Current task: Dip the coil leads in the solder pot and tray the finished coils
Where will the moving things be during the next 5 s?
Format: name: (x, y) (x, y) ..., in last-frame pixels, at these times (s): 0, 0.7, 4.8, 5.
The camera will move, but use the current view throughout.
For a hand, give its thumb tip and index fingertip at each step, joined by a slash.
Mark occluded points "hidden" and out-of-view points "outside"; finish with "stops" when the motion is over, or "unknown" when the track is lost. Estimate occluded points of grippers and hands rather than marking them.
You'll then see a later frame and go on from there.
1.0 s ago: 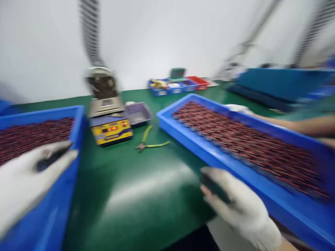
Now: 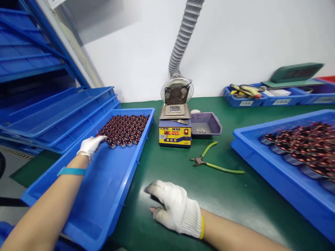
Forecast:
black coil with copper windings: (102, 139) (173, 162) hidden hidden
left hand: (109, 136)/(105, 141) (176, 155)/(170, 152) unknown
right hand: (152, 207)/(146, 186) (170, 169)/(173, 154) unknown

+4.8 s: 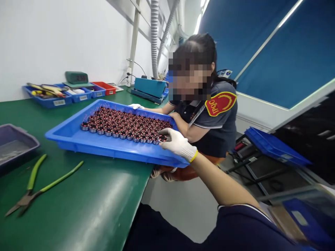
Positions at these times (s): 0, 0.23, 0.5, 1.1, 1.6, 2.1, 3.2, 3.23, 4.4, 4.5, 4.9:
black coil with copper windings: (164, 139) (175, 146) (174, 142) hidden hidden hidden hidden hidden hidden hidden hidden
right hand: (159, 146)/(157, 135) (173, 149)/(174, 144) (172, 144)/(175, 140) outside outside outside outside outside outside outside outside

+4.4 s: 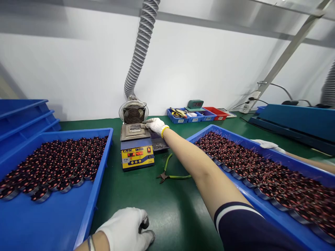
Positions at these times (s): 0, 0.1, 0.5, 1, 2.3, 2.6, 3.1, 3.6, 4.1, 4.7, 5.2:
thin metal solder scraper: (140, 125) (141, 126) (142, 127) (141, 126) (147, 124) (147, 124) (144, 126) (142, 124) (147, 119) (143, 125) (149, 123)
right hand: (146, 125)/(145, 122) (146, 126)/(145, 123) (148, 128)/(146, 125) (147, 127)/(145, 125) (150, 124)/(149, 121) (149, 124)/(149, 124) (145, 125)/(146, 126) (141, 125)/(144, 125) (148, 121)/(149, 122) (144, 123)/(144, 124) (151, 122)/(151, 122)

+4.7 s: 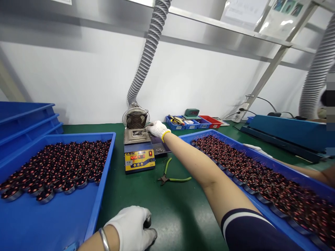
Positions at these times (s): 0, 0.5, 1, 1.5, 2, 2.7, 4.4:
thin metal solder scraper: (145, 130) (150, 128) (168, 143) (142, 146) (146, 146) stops
black coil with copper windings: hidden hidden hidden hidden (29, 199) (124, 184) hidden
left hand: (152, 229)/(147, 231) (151, 228)/(147, 230) (152, 228)/(148, 231) (154, 210)/(150, 211) (58, 189)/(44, 186) (131, 169)/(120, 178) (156, 204)/(151, 204)
right hand: (147, 128)/(146, 129) (153, 127)/(153, 127) (170, 146)/(169, 142) (152, 149)/(147, 144) (153, 204)/(145, 200) (129, 198)/(133, 167) unknown

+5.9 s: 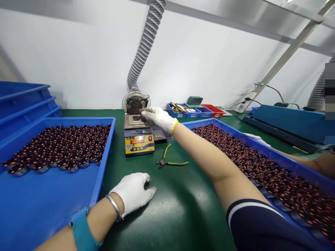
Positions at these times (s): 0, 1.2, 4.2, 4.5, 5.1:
black coil with copper windings: (145, 116) (185, 166) outside outside outside
right hand: (140, 111)/(140, 112) (193, 175)/(176, 159) outside (334, 246)/outside outside

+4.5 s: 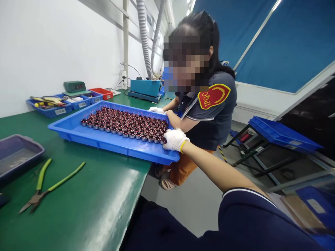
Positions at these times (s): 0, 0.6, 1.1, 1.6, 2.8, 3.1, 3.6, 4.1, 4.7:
right hand: (164, 145)/(169, 140) (164, 145)/(168, 141) outside outside unknown

